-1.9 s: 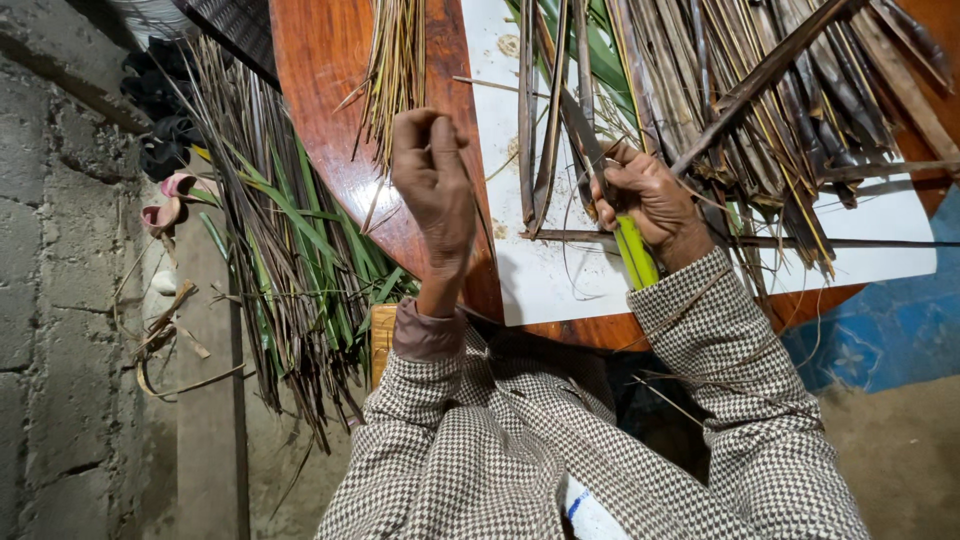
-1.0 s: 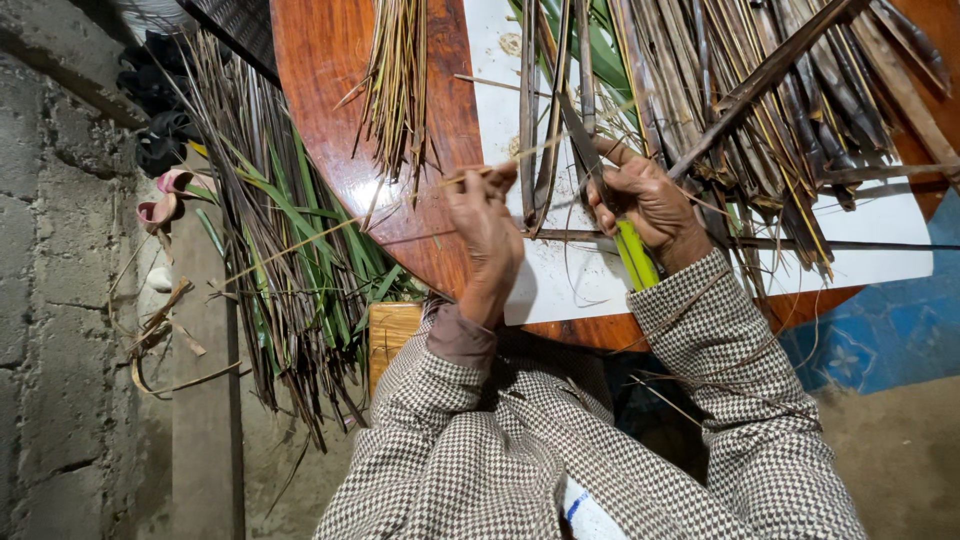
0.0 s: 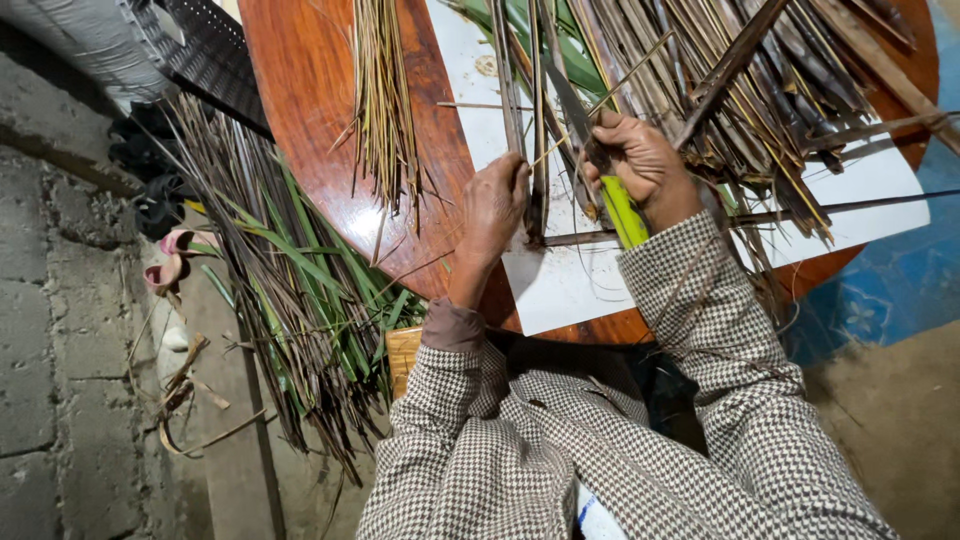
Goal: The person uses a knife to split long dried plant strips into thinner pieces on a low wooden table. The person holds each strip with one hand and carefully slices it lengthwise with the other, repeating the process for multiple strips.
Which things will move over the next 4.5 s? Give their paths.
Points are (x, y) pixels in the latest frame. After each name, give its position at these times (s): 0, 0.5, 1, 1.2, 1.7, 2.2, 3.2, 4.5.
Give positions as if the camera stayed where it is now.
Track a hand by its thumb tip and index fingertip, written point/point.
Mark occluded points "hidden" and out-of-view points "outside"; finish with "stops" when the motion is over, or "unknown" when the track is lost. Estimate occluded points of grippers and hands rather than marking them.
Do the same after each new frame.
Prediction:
knife with green handle: (598, 159) (569, 181) (576, 171) (571, 179) (567, 180) (567, 184) (588, 166) (556, 201)
thin yellow palm rib: (502, 180) (486, 233) (483, 241) (481, 245) (482, 243) (479, 247) (472, 255) (412, 302)
left hand: (526, 168)/(524, 174) (523, 163)/(519, 168) (520, 180)/(517, 182) (522, 174)/(518, 177) (524, 179)/(520, 177) (523, 178)/(521, 177) (524, 187)/(521, 186) (508, 195)/(504, 194)
right hand: (592, 133)/(590, 127) (561, 158)/(549, 136) (569, 153)/(560, 134) (564, 158)/(553, 139) (559, 160)/(550, 142) (558, 161)/(549, 143) (580, 148)/(574, 131) (543, 182)/(535, 163)

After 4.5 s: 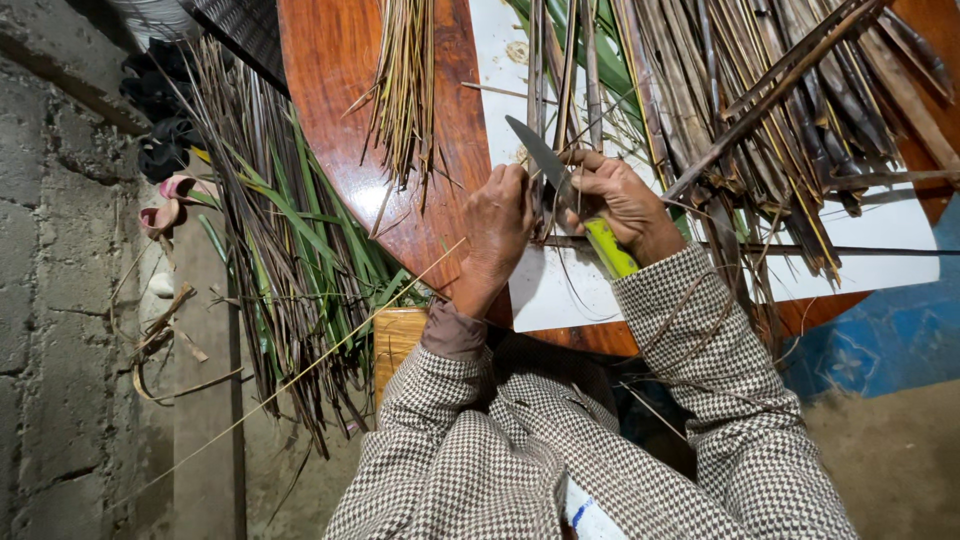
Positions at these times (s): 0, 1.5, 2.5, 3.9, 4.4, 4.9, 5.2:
knife with green handle: (576, 202) (588, 196) (612, 175) (608, 177) (604, 181) (594, 192) (587, 194)
thin yellow palm rib: (413, 283) (446, 292) (420, 309) (427, 277) (410, 282) (398, 299) (403, 321)
left hand: (527, 189)/(523, 188) (547, 184)/(548, 185) (545, 223)/(541, 218) (518, 203)/(517, 203) (506, 212)/(506, 212) (529, 202)/(526, 198) (544, 186)/(543, 190)
right hand: (566, 181)/(560, 160) (577, 174)/(574, 160) (610, 152)/(606, 130) (603, 156)/(598, 139) (601, 158)/(598, 139) (592, 166)/(587, 138) (583, 174)/(576, 138)

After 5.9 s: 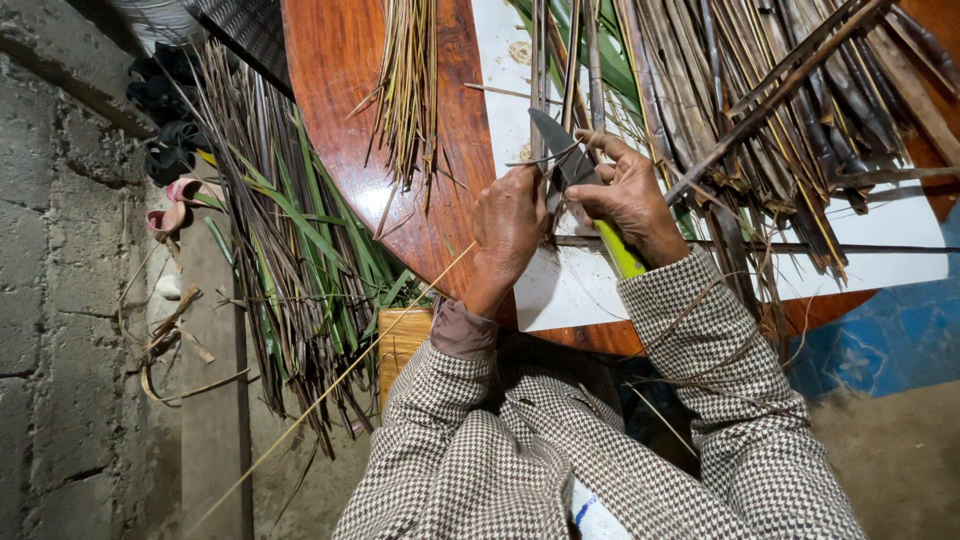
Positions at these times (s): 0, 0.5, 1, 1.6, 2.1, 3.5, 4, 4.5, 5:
knife with green handle: (590, 195) (590, 196) (616, 183) (607, 197) (586, 217) (621, 170) (622, 171) (606, 188) (624, 182)
thin yellow palm rib: (390, 327) (387, 327) (381, 331) (364, 254) (482, 194) hidden hidden hidden hidden
dark dried palm strip: (569, 102) (569, 102) (569, 102) (569, 102) (569, 102) (572, 110) (570, 101) (590, 129) (620, 138)
left hand: (541, 183)/(537, 191) (539, 186)/(536, 194) (535, 188)/(535, 191) (526, 190)/(525, 184) (507, 157)/(512, 157) (565, 164)/(550, 159) (561, 159)/(548, 157) (582, 176)/(581, 153) (588, 209)/(576, 205)
right hand: (558, 193)/(575, 127) (559, 191)/(568, 133) (599, 161)/(589, 128) (588, 173)/(563, 151) (567, 198)/(546, 178) (617, 150)/(620, 136) (621, 157)/(623, 140) (597, 169)/(587, 140) (612, 159)/(604, 143)

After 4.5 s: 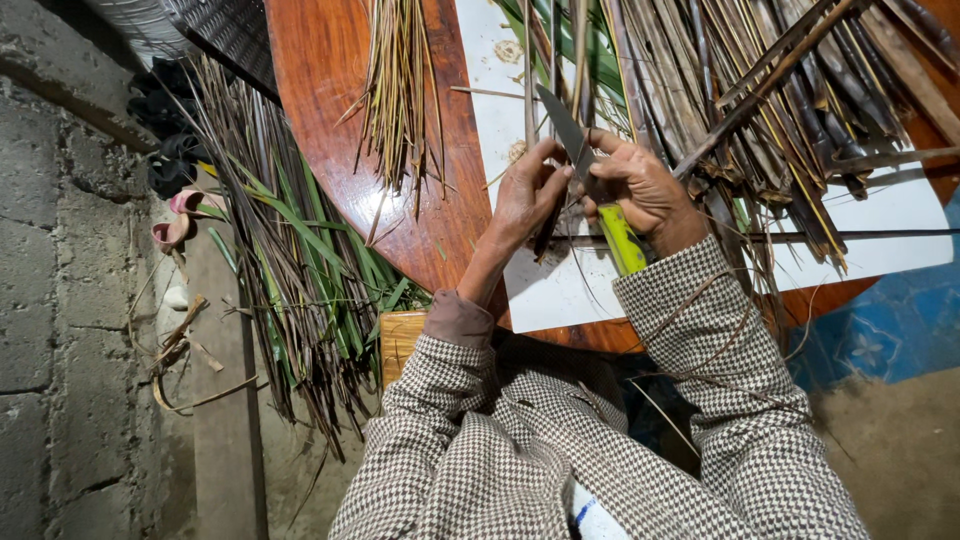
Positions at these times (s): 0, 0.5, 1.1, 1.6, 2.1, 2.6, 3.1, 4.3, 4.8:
knife with green handle: (597, 185) (615, 178) (645, 174) (618, 164) (599, 175) (602, 171) (621, 162) (601, 182) (619, 167)
dark dried palm strip: (570, 127) (600, 136) (644, 129) (606, 119) (575, 109) (583, 108) (590, 109) (584, 115) (584, 115)
gray-brown dried palm strip: (531, 112) (536, 114) (536, 114) (536, 114) (542, 107) (546, 106) (540, 105) (540, 112) (512, 110)
left hand: (571, 173)/(570, 151) (580, 207)/(569, 203) (565, 209)/(560, 200) (570, 163)/(572, 179) (590, 188)/(577, 173) (582, 173)/(582, 162) (551, 181)/(543, 149) (537, 164)/(536, 136) (507, 145)/(513, 134)
right hand: (586, 166)/(576, 137) (601, 156)/(593, 140) (644, 127)/(637, 106) (607, 143)/(606, 126) (590, 159)/(588, 146) (596, 152)/(595, 140) (620, 138)/(618, 123) (593, 154)/(596, 146) (620, 138)/(620, 129)

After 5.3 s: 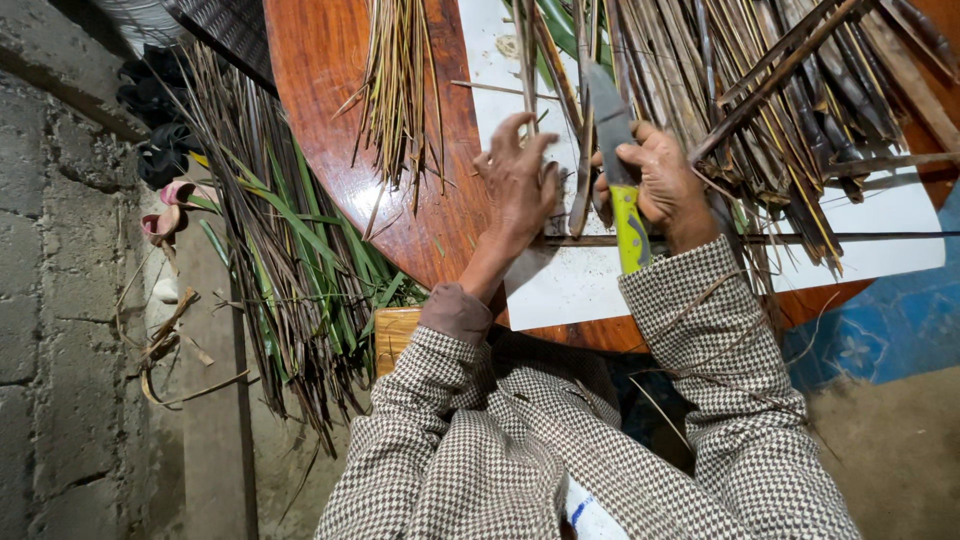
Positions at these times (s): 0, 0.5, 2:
gray-brown dried palm strip: (530, 98) (538, 108) (529, 119)
left hand: (549, 163)/(553, 140) (586, 203)/(587, 175) (537, 173)/(519, 128)

